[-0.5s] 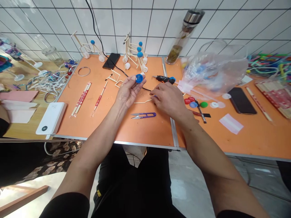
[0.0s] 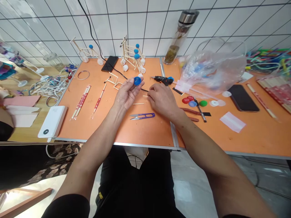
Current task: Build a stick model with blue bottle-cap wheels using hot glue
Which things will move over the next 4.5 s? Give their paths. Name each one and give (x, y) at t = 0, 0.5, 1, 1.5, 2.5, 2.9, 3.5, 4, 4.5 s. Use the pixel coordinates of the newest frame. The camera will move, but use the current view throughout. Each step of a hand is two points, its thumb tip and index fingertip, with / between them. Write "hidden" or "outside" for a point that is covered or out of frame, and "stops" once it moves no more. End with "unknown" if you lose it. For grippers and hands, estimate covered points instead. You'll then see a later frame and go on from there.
blue bottle cap: (137, 81) (145, 83) (147, 84) (148, 85) (145, 87) (145, 89) (146, 94) (140, 93) (140, 88)
wooden stick with blue cap wheel: (147, 96) (152, 89) (150, 88) (150, 91) (150, 95) (151, 96) (154, 97) (146, 93) (148, 89)
left hand: (133, 79)/(135, 80) (145, 80)/(142, 81) (148, 82)/(147, 83) (147, 86)/(149, 84) (146, 87)/(145, 83) (147, 90)/(150, 86) (144, 92)/(151, 92) (141, 90)/(145, 90) (140, 88)/(143, 83)
right hand: (150, 95)/(148, 98) (150, 87)/(146, 88) (150, 86)/(146, 88) (147, 87)/(148, 92) (145, 90)/(151, 86) (143, 91)/(152, 89) (146, 92)/(152, 89) (149, 93)/(144, 89) (150, 90)/(149, 86)

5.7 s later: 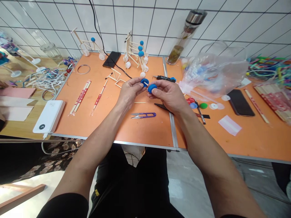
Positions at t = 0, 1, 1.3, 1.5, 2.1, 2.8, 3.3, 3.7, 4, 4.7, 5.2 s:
blue bottle cap: (145, 82) (145, 81) (145, 81) (145, 82) (144, 83) (146, 84) (138, 78) (137, 77) (136, 76) (145, 79) (143, 82)
wooden stick with blue cap wheel: (151, 87) (153, 86) (153, 85) (153, 87) (155, 90) (159, 90) (158, 96) (157, 102) stops
purple thread snips: (144, 115) (144, 115) (144, 115) (144, 115) (144, 115) (144, 115) (144, 115) (141, 117) (142, 114) (153, 87) (153, 87)
left hand: (143, 85)/(144, 79) (143, 80)/(145, 78) (143, 80)/(144, 78) (143, 81)/(143, 79) (140, 82)/(141, 81) (142, 82)/(144, 76) (133, 76)/(138, 72) (134, 73)/(138, 69) (133, 72)/(137, 68) (142, 79)/(144, 72) (140, 80)/(143, 77)
right hand: (150, 90)/(149, 86) (152, 88)/(151, 84) (154, 87)/(152, 83) (152, 89)/(151, 84) (151, 91)/(153, 89) (154, 89)/(150, 90) (146, 107)/(144, 108) (143, 116)/(145, 119) (143, 114)/(145, 119) (152, 89)/(150, 82) (154, 91)/(151, 87)

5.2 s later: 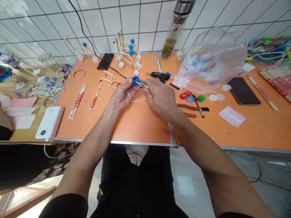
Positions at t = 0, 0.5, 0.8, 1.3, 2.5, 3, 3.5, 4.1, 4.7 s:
left hand: (132, 79)/(135, 76) (135, 79)/(136, 79) (137, 80)/(136, 80) (139, 82)/(137, 79) (139, 82)/(137, 81) (140, 81)/(138, 80) (141, 80)/(135, 85) (139, 79)/(132, 84) (139, 79)/(132, 83)
right hand: (146, 88)/(143, 85) (147, 90)/(145, 87) (148, 89)/(145, 88) (143, 88)/(141, 91) (141, 89)/(140, 90) (140, 87)/(143, 88) (141, 89)/(140, 90) (140, 88)/(140, 90) (141, 87)/(142, 86)

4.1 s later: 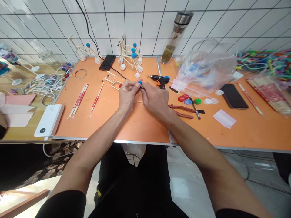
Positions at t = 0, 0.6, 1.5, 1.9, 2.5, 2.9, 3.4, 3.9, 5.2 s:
left hand: (142, 81)/(135, 86) (142, 81)/(135, 84) (138, 80)/(139, 79) (142, 81)/(139, 82) (143, 80)/(139, 81) (144, 82)/(140, 83) (146, 82)/(138, 86) (143, 81)/(140, 84) (145, 82)/(141, 83)
right hand: (142, 89)/(142, 91) (143, 88)/(144, 88) (145, 90)/(147, 88) (145, 90)/(147, 90) (140, 82)/(142, 91) (140, 86)/(142, 93) (141, 88)/(143, 92) stops

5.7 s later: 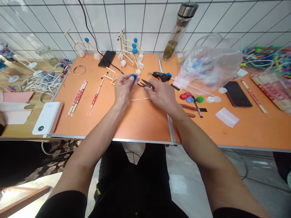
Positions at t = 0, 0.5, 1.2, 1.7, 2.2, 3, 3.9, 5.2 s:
blue bottle cap: (134, 78) (132, 78) (134, 80) (143, 83) (143, 83) (143, 86) (144, 86) (142, 83)
wooden stick with blue cap wheel: (146, 99) (146, 99) (148, 94) (152, 90) (152, 89) hidden (152, 93) (154, 89)
purple thread snips: (147, 85) (142, 112) stops
left hand: (136, 74)/(131, 76) (128, 74)/(128, 76) (131, 78)/(132, 78) (140, 82)/(140, 82) (139, 81)/(140, 82) (141, 84)/(142, 83) (145, 81)/(142, 84) (141, 80)/(140, 80)
right hand: (146, 88)/(147, 90) (152, 93)/(150, 94) (151, 90)/(148, 92) (149, 85)/(147, 86) (149, 85)/(147, 86) (146, 86)/(144, 89) (141, 84)/(148, 90) (147, 84)/(151, 81)

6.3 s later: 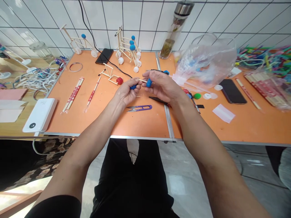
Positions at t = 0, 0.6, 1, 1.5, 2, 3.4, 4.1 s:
blue bottle cap: (133, 87) (132, 86) (134, 82) (136, 80) (138, 76) (137, 75) (144, 77)
left hand: (139, 81)/(139, 79) (135, 77)/(137, 76) (133, 77)/(136, 74) (131, 73)/(136, 73) (134, 73)/(137, 70) (140, 76)/(135, 65) (147, 78)/(144, 75)
right hand: (146, 74)/(145, 77) (144, 79)/(145, 76) (144, 80)/(145, 77) (143, 82)/(142, 79) (142, 80)/(143, 77) (139, 80)/(141, 79) (145, 77)/(146, 81)

